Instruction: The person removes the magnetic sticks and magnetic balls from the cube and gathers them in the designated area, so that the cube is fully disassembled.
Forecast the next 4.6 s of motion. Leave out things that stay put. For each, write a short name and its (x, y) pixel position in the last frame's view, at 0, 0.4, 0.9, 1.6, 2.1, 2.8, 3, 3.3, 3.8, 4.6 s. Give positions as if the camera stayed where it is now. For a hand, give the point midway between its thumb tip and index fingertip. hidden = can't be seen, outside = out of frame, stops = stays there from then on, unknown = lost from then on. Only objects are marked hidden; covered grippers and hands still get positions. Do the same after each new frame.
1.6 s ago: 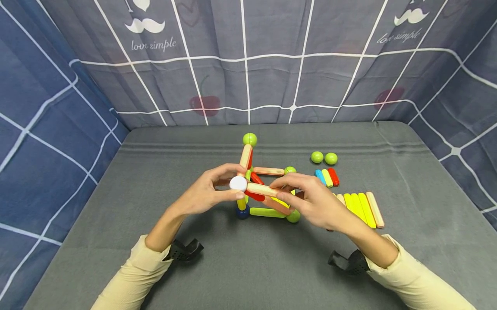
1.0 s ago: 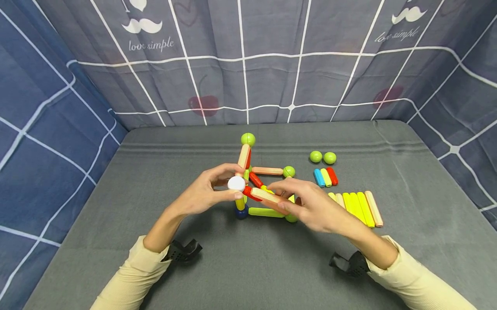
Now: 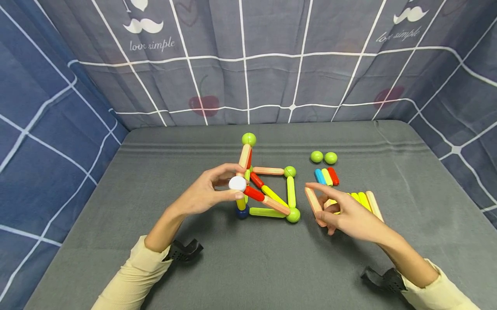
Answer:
long peach magnetic stick: (315, 206) (346, 205) (384, 201) (380, 206) stops
short red magnetic stick: (254, 194) (254, 194) (254, 194) (254, 194) (254, 194) (254, 192) (254, 190) (255, 189) (258, 187) (274, 183)
right hand: (309, 202) (341, 198) (382, 193) (379, 197) (348, 186) (250, 199) (249, 197) (250, 194) (254, 193) (268, 186)

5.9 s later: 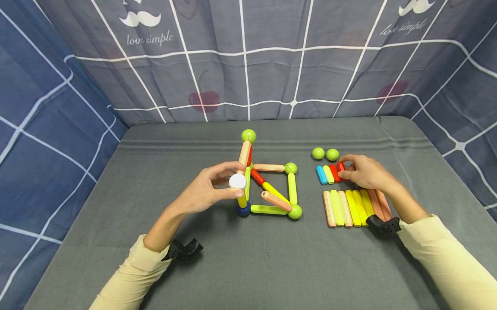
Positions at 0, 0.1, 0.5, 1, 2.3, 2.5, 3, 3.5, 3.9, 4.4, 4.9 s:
long peach magnetic stick: (276, 201) (276, 201) (276, 201) (275, 200) (284, 195) (289, 193) (319, 197) (368, 197) (387, 196) (390, 203) (392, 204)
right hand: (339, 169) (339, 169) (335, 168) (283, 204) (281, 205) (287, 205) (313, 196) (363, 193) (385, 191) (390, 197) (390, 191)

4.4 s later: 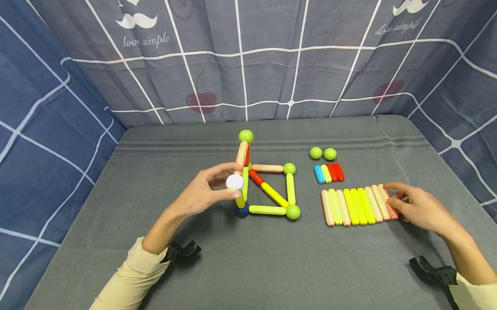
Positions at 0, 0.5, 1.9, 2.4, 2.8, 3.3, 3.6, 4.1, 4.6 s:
partial cube of magnetic sticks and balls: (261, 182) (261, 182) (260, 186) (261, 187) (261, 187) (257, 188) (256, 191) (258, 196) (256, 196)
white magnetic ball: (235, 182) (234, 183) (239, 191) (239, 193) (240, 192) (252, 199) (267, 203) (288, 208) (289, 203)
long yellow magnetic stick: (240, 201) (240, 201) (244, 209) (245, 209) (245, 209) (257, 216) (270, 219) (287, 219) (286, 216)
long peach magnetic stick: (241, 155) (241, 155) (240, 165) (241, 165) (242, 165) (242, 173) (246, 181) (255, 197) (256, 196)
left hand: (239, 183) (239, 183) (247, 187) (246, 171) (244, 154) (237, 158) (230, 160) (231, 193) (231, 194)
right hand: (387, 195) (387, 190) (292, 213) (291, 215) (292, 215) (294, 201) (292, 190) (285, 177) (282, 171)

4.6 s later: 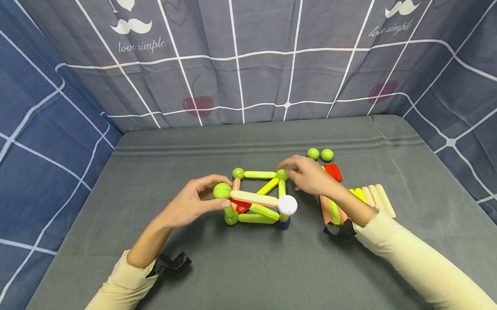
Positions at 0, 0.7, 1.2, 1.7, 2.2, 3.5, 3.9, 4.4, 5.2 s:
white magnetic ball: (287, 205) (290, 202) (290, 194) (290, 196) (294, 190) (300, 178) (322, 158) (342, 151) (339, 154)
right hand: (280, 172) (280, 208) (281, 198) (284, 199) (288, 192) (292, 177) (317, 155) (341, 147) (340, 148)

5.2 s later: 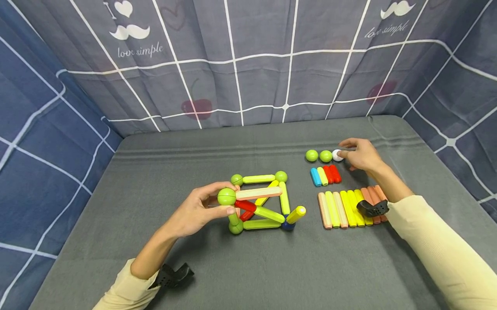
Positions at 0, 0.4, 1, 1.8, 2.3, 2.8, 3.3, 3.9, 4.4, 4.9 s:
long yellow magnetic stick: (296, 214) (296, 214) (296, 212) (294, 210) (331, 194) (369, 195) (394, 192) (395, 200) stops
right hand: (339, 149) (332, 158) (288, 218) (286, 218) (321, 191) (365, 184) (391, 181) (389, 187) (391, 194) (389, 191)

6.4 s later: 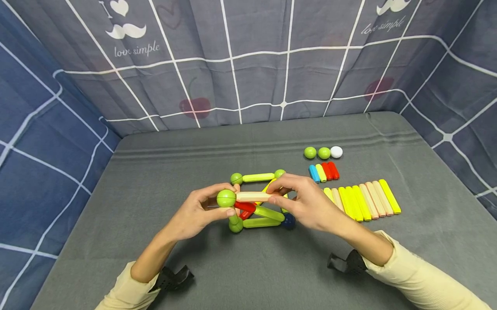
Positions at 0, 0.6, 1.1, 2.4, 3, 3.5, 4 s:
long peach magnetic stick: (257, 197) (261, 196) (299, 192) (397, 194) stops
right hand: (265, 201) (264, 202) (295, 191) (394, 186) (395, 188) (358, 186) (287, 198)

